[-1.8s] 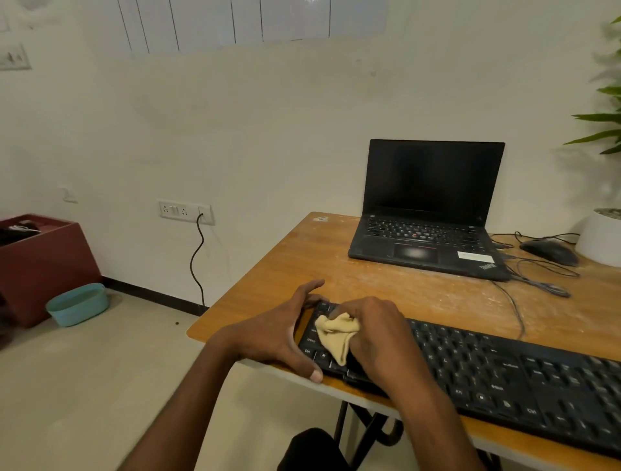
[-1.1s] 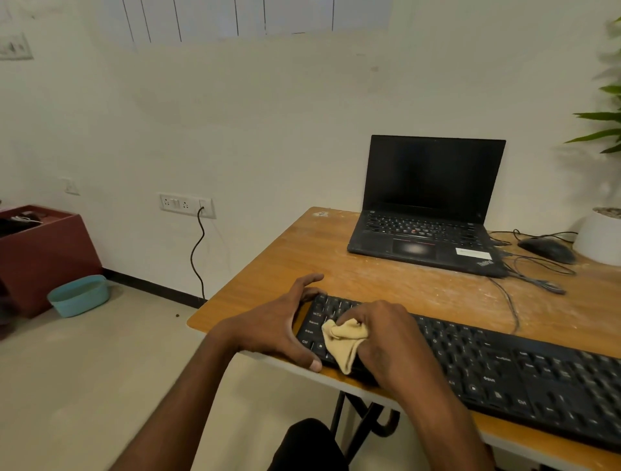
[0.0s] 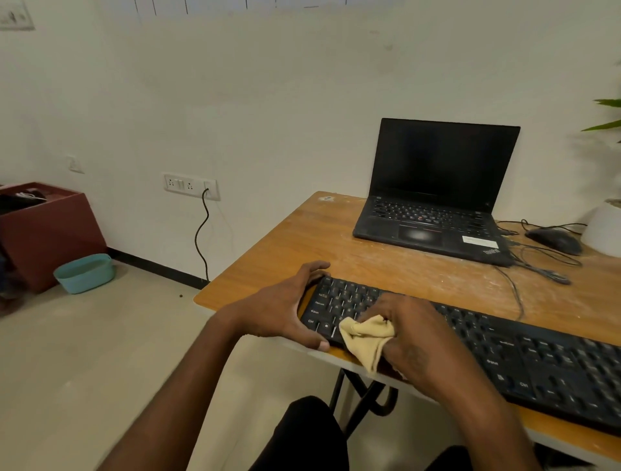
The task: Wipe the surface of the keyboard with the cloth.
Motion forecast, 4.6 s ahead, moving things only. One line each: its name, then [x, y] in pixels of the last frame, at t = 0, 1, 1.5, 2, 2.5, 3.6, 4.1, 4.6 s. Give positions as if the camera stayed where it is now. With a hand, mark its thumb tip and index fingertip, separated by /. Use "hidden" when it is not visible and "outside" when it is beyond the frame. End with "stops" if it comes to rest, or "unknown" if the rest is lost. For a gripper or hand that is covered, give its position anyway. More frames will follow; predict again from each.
yellow cloth: [366, 339] [319, 307] [317, 288] [327, 275] [328, 288] [326, 315] [323, 330] [379, 349]
right hand: [377, 340]/[349, 317] [338, 310]/[314, 302] [331, 289]/[311, 280] [340, 276]/[323, 268] [335, 286]/[322, 275] [329, 323]/[317, 297] [323, 330]/[309, 308] [380, 353]/[364, 326]

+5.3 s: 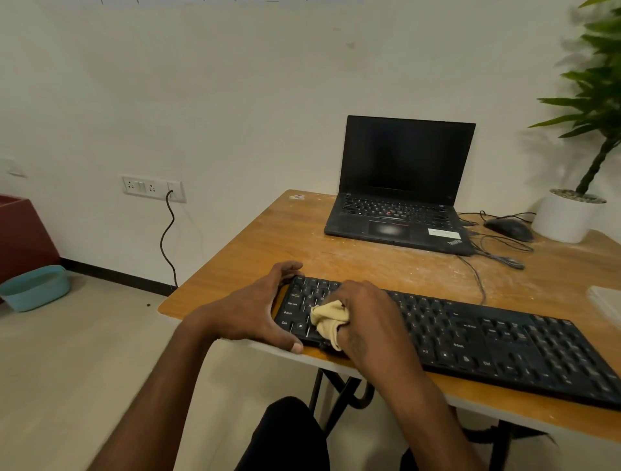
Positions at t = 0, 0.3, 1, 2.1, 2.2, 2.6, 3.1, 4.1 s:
yellow cloth: [329, 320] [377, 320] [326, 297] [322, 279] [332, 280] [325, 278] [334, 279] [357, 300]
left hand: [297, 350]/[305, 263] [295, 350]/[304, 265] [306, 346]/[318, 254] [306, 347]/[320, 256] stops
right hand: [335, 322]/[315, 301] [386, 324]/[368, 301] [332, 300]/[320, 283] [332, 281]/[323, 275] [345, 283]/[334, 277] [330, 281]/[323, 272] [339, 282]/[332, 271] [368, 297]/[352, 279]

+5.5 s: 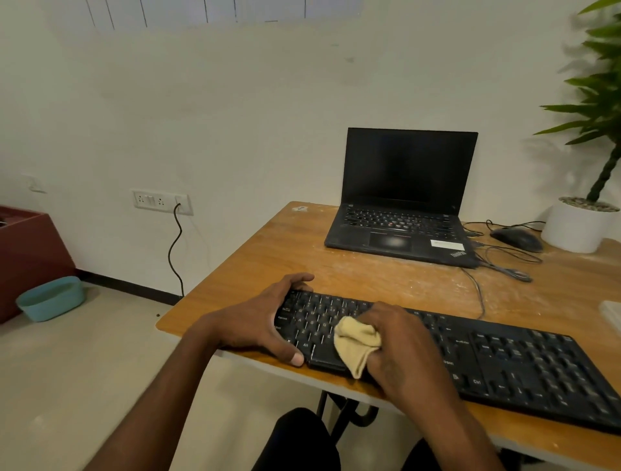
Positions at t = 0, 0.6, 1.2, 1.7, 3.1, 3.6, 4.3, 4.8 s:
yellow cloth: [355, 343] [365, 359] [375, 361] [392, 344] [337, 315] [354, 308] [349, 295] [359, 297]
right hand: [363, 341]/[345, 314] [371, 360]/[354, 339] [372, 372]/[366, 352] [405, 355]/[386, 328] [344, 317]/[335, 295] [363, 308]/[352, 294] [360, 295]/[348, 288] [367, 296]/[354, 289]

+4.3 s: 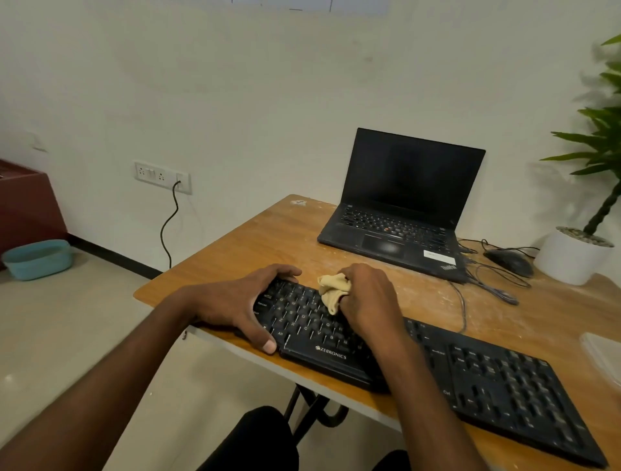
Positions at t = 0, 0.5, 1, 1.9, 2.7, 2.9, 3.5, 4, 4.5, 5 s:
yellow cloth: [333, 290] [342, 294] [371, 305] [341, 298] [426, 322] [395, 318] [407, 325] [428, 333] [424, 332] [385, 333]
right hand: [344, 292]/[332, 284] [350, 294]/[338, 286] [382, 305]/[369, 298] [352, 301]/[341, 290] [444, 326]/[425, 305] [404, 321]/[393, 299] [411, 330]/[402, 309] [438, 336]/[429, 313] [437, 329]/[426, 312] [401, 335]/[387, 308]

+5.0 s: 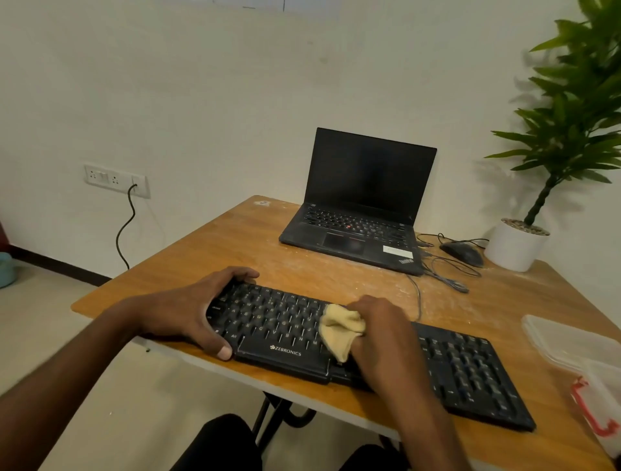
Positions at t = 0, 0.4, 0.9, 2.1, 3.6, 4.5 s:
yellow cloth: [340, 329] [347, 329] [375, 338] [378, 342] [293, 349] [379, 361]
right hand: [355, 329]/[341, 304] [358, 333]/[349, 313] [381, 337]/[375, 319] [397, 353]/[390, 329] [311, 356]/[299, 318] [394, 369]/[385, 335]

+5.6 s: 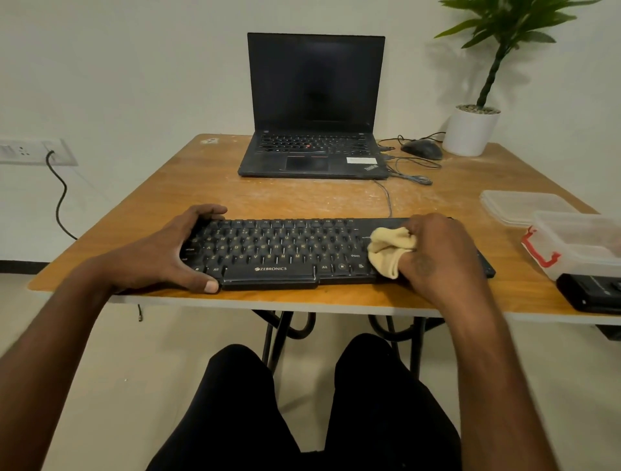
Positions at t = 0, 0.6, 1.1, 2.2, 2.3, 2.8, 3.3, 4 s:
yellow cloth: [389, 250] [392, 249] [372, 247] [351, 237] [375, 232] [361, 225] [327, 220] [373, 215]
right hand: [406, 254]/[392, 232] [410, 254]/[396, 237] [390, 253]/[378, 230] [363, 240]/[352, 219] [391, 236]/[379, 218] [373, 229]/[364, 210] [340, 217]/[334, 198] [388, 215]/[386, 194]

